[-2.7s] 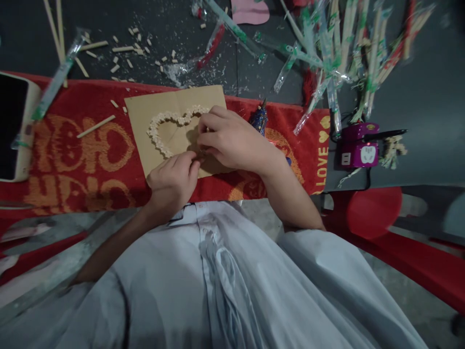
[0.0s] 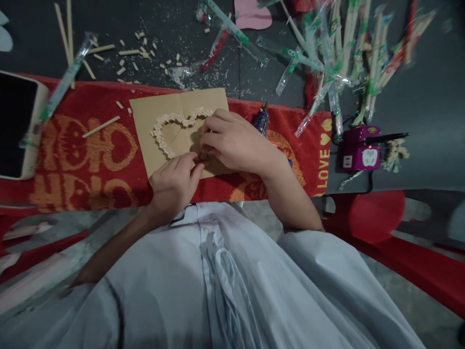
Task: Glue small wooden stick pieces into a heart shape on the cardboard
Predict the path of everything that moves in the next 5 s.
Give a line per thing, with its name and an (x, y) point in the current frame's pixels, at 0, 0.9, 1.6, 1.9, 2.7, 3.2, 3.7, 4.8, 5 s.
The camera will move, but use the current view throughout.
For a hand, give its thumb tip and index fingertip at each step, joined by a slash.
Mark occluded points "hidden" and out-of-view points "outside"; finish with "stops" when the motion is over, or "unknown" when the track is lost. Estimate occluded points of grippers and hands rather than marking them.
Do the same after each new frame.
left hand: (200, 163)/(199, 160) (198, 163)/(198, 161) (202, 177)/(198, 181) (205, 190)/(194, 197) (189, 183)/(180, 194) (187, 182)/(178, 192) (186, 183)/(179, 192) (204, 165)/(197, 161) (204, 164)/(198, 160)
right hand: (204, 146)/(204, 149) (202, 147)/(203, 149) (233, 153)/(234, 158) (220, 175)/(222, 177) (226, 137)/(227, 114) (226, 137)/(227, 140) (223, 169)/(223, 176) (268, 181)/(258, 172) (243, 161)/(241, 166)

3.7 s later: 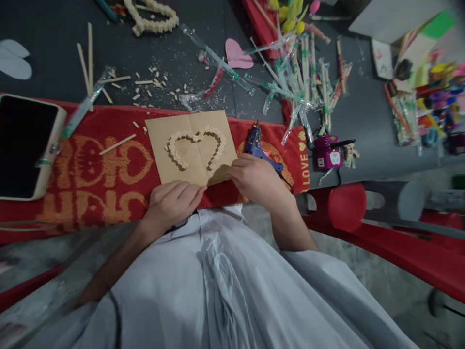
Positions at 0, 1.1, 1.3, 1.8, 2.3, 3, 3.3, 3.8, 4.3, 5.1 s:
left hand: (201, 189)/(194, 198) (213, 173)/(205, 170) (213, 171)/(207, 169) (203, 174)/(205, 173) (202, 173)/(204, 175) (203, 174)/(204, 175) (209, 174)/(206, 171) (212, 188)/(199, 200) unknown
right hand: (231, 175)/(230, 181) (270, 181)/(260, 175) (249, 166)/(246, 170) (218, 157)/(212, 161) (216, 156)/(209, 163) (215, 158)/(211, 165) (230, 154)/(219, 156) (225, 196)/(227, 201) (213, 204)/(213, 202) (219, 202)/(216, 205)

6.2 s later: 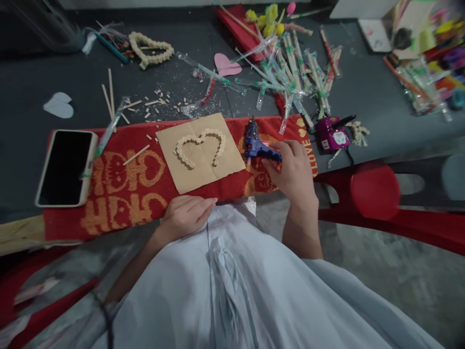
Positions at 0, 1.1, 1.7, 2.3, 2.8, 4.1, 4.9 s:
left hand: (212, 204)/(216, 203) (176, 165)/(184, 159) (177, 163)/(185, 160) (169, 162)/(174, 159) (174, 171)/(177, 170) unknown
right hand: (265, 160)/(268, 147) (191, 167)/(198, 169) (194, 165)/(197, 170) (209, 166)/(214, 174) (203, 179)/(208, 184) (266, 153)/(264, 149) (270, 150)/(270, 144)

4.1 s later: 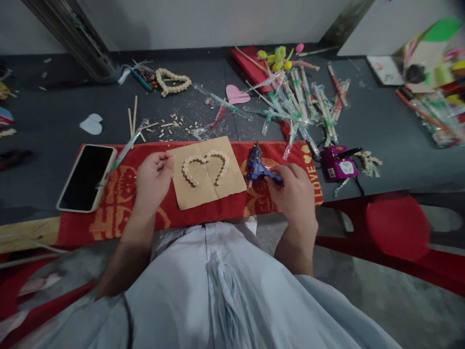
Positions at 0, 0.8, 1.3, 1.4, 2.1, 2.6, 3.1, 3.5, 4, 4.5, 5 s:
blue hot glue gun: (258, 169) (262, 163) (294, 147) (296, 145) (311, 154) (246, 178) (244, 182) (243, 183) (241, 182) stops
right hand: (267, 177)/(266, 173) (272, 175)/(274, 168) (286, 161)/(299, 159) (289, 160)/(299, 158) (315, 165)/(283, 171) (256, 189)/(232, 203) (254, 196)/(226, 208) (252, 197)/(228, 213) (249, 195)/(227, 213) (246, 194)/(228, 212) (245, 195)/(227, 212)

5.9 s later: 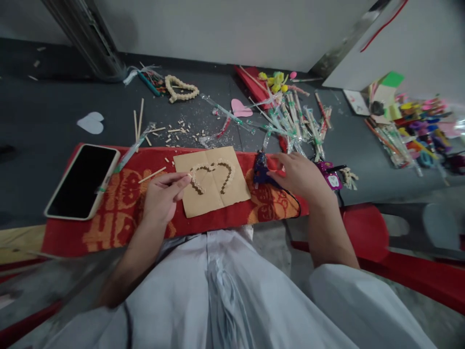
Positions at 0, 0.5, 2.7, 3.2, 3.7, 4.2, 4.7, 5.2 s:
small wooden stick piece: (190, 175) (185, 179) (205, 197) (205, 198) (203, 196) (199, 190) stops
left hand: (197, 179)/(187, 175) (191, 182)/(183, 179) (206, 201)/(199, 199) (205, 201)/(207, 199) (202, 200)/(200, 195) (199, 194)/(195, 189) (205, 193)/(200, 190) (199, 192)/(199, 192)
right hand: (267, 173)/(269, 161) (204, 133)/(204, 135) (205, 199)/(211, 175) (211, 189)/(212, 183) (211, 189)/(222, 179) (201, 193)/(210, 176) (203, 191)/(210, 180) (202, 191)/(206, 182)

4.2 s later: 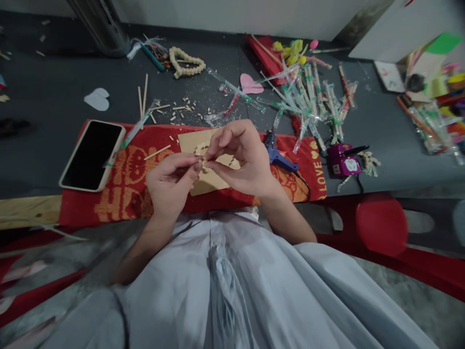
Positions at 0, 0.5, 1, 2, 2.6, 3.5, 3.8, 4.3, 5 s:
left hand: (201, 166)/(197, 161) (207, 165)/(201, 161) (201, 165)/(201, 165) (215, 169)/(201, 170) (208, 166)/(207, 163) (207, 166)/(202, 167) (210, 171)/(203, 171) (208, 167)/(199, 168) (208, 164)/(202, 165)
right hand: (202, 162)/(210, 144) (203, 162)/(212, 149) (203, 162)/(207, 153) (211, 164)/(208, 166) (213, 166)/(209, 159) (208, 172)/(205, 165) (208, 168)/(203, 168) (205, 166)/(201, 166) (266, 153)/(265, 154)

